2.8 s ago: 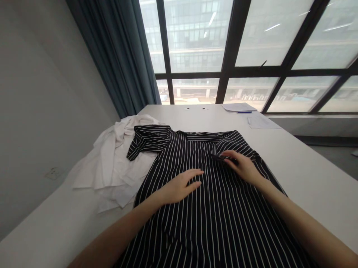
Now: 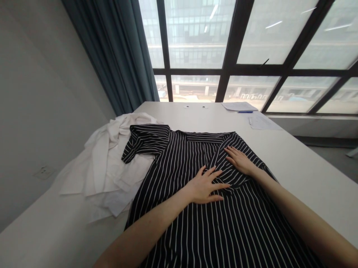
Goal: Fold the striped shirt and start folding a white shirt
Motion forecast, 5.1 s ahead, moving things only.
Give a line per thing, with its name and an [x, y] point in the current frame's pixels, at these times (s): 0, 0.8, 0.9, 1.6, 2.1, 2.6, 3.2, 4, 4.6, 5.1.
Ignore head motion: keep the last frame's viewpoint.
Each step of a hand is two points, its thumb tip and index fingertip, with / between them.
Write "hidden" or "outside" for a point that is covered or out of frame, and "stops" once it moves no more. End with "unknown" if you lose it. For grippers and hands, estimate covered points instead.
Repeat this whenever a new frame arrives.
right hand: [227, 158]/[223, 150] [230, 144]/[230, 139] [232, 142]/[234, 138] [229, 157]/[226, 149] [236, 156]/[231, 149] [238, 159]/[234, 151] [228, 154]/[224, 147] [234, 141]/[234, 137] stops

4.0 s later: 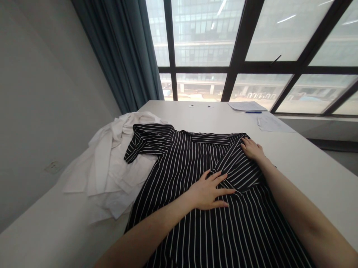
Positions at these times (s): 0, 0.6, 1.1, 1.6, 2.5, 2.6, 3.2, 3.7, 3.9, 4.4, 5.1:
right hand: [241, 143]/[241, 138] [241, 143]/[241, 138] [241, 143]/[242, 138] [242, 142]/[244, 137] [246, 162]/[244, 154] [248, 161]/[246, 154] [249, 161]/[246, 155] [234, 165]/[225, 156] [220, 163]/[212, 155] [216, 171]/[212, 158] [215, 172]/[210, 164]

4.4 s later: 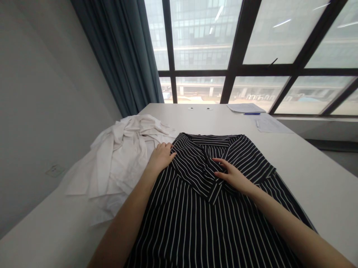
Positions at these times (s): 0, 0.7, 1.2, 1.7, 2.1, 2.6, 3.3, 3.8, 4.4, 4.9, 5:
left hand: [175, 152]/[172, 148] [178, 142]/[172, 140] [169, 138]/[169, 136] [189, 147]/[187, 143] [186, 146]/[187, 141] [193, 159]/[192, 151] stops
right hand: [215, 172]/[212, 160] [214, 173]/[210, 165] [214, 174]/[208, 166] [214, 174]/[210, 164] [218, 167]/[215, 164] [220, 167]/[218, 168] [220, 169]/[217, 167] [221, 168]/[217, 165] [213, 176]/[207, 170] stops

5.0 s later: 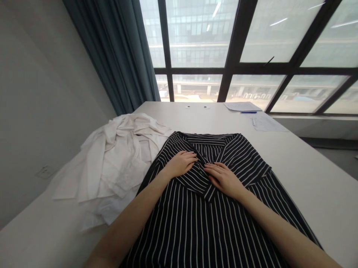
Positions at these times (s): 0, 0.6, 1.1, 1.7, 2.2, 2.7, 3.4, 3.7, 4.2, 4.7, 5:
left hand: [193, 163]/[198, 161] [192, 164]/[191, 151] [184, 152]/[181, 141] [194, 155]/[189, 144] [185, 148]/[178, 139] [172, 140]/[172, 134] [164, 149]/[166, 143] [169, 145]/[172, 141] [194, 167]/[191, 155] stops
right hand: [210, 176]/[202, 171] [209, 178]/[201, 168] [208, 178]/[201, 168] [208, 178]/[200, 168] [208, 179]/[200, 168] [208, 178]/[201, 167] [201, 197]/[191, 191] [198, 202]/[191, 195] [201, 198]/[197, 198] [205, 185]/[202, 189] [215, 171]/[215, 170]

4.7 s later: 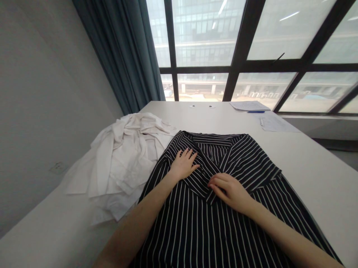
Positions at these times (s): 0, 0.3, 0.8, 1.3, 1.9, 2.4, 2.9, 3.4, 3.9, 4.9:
left hand: [199, 165]/[196, 153] [199, 164]/[196, 153] [200, 165]/[197, 153] [200, 165]/[198, 153] [201, 166]/[202, 157] [200, 164]/[203, 154] [198, 166]/[205, 158] [200, 166]/[205, 158] [202, 162]/[204, 154] [199, 152]/[195, 143]
right hand: [212, 186]/[208, 189] [222, 172]/[221, 170] [226, 172]/[222, 169] [215, 182]/[206, 172] stops

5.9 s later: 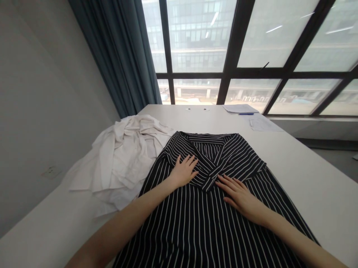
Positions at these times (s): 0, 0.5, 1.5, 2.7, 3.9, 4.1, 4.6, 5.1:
left hand: [199, 172]/[198, 161] [179, 158]/[179, 151] [178, 213]/[184, 204] outside outside [214, 253]/[223, 245] [217, 239]/[227, 217] [216, 238]/[227, 218]
right hand: [223, 199]/[214, 184] [230, 169]/[225, 160] [218, 238]/[212, 228] outside unknown

